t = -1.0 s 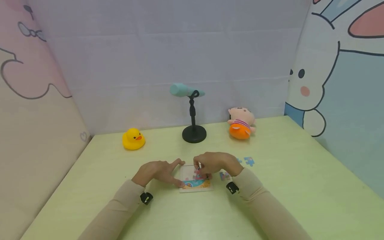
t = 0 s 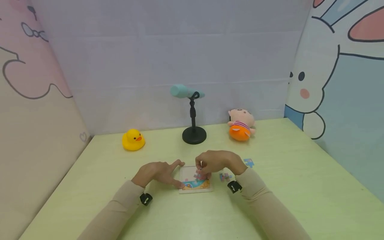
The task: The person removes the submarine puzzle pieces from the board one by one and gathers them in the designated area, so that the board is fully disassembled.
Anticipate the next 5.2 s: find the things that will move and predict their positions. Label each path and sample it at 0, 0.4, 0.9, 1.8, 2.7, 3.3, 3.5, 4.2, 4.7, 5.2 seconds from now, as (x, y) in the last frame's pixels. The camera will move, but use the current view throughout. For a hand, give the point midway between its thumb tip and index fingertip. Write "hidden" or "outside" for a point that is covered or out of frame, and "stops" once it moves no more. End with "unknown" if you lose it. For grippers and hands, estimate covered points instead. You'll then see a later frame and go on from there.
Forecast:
pink puzzle piece: (199, 176) (204, 173) (214, 172) (227, 170) (238, 174) stops
right hand: (200, 173) (204, 171) (212, 166) (227, 164) (237, 167) (237, 168) (237, 168) (237, 167) (233, 167) (228, 168)

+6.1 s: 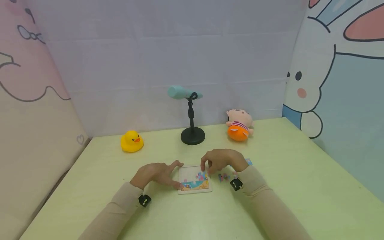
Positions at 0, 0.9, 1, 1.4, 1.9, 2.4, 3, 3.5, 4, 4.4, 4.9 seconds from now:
blue and pink puzzle piece: (202, 176) (201, 177) (201, 176) (201, 176) (202, 176) (202, 176) (203, 174) (207, 173) (212, 170) (217, 166) (224, 165)
right hand: (206, 173) (201, 180) (201, 179) (201, 179) (201, 179) (201, 173) (202, 173) (206, 171) (210, 169) (213, 165) (223, 163)

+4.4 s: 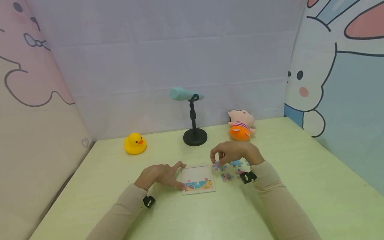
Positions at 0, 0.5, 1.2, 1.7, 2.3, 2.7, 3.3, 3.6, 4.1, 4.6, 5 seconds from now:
blue and pink puzzle piece: (220, 166) (227, 165) (238, 163) (245, 166) (250, 170) (254, 172) stops
right hand: (216, 165) (225, 163) (236, 161) (242, 163) (248, 168) (250, 169) (250, 167) (250, 167) (248, 165) (236, 160) (228, 159)

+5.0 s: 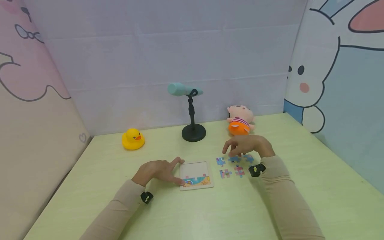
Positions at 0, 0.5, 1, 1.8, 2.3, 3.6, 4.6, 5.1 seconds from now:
right hand: (226, 155) (219, 158) (215, 160) (208, 165) (201, 171) (190, 182) (187, 178) (186, 177)

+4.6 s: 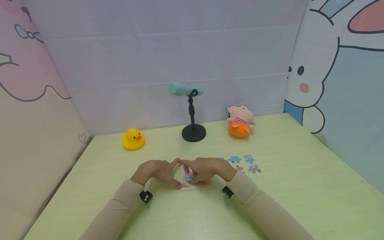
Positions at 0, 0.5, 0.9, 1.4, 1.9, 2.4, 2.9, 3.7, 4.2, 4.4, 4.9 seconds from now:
blue and orange corner puzzle piece: (187, 181) (187, 181) (190, 180) (200, 180) (210, 180) (219, 180) (227, 185) stops
right hand: (187, 178) (187, 177) (188, 175) (199, 174) (211, 175) (220, 176) (226, 179) (226, 180) (216, 174) (211, 175) (204, 178)

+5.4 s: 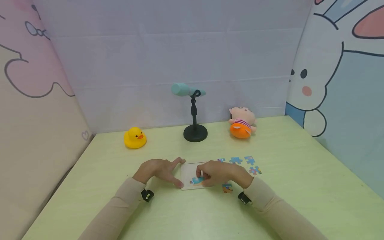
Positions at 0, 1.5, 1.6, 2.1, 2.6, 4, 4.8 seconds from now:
turquoise edge puzzle piece: (197, 181) (197, 180) (198, 181) (204, 180) (208, 175) (236, 180) (242, 185)
right hand: (200, 181) (199, 180) (200, 180) (206, 177) (207, 173) (232, 178) (238, 182)

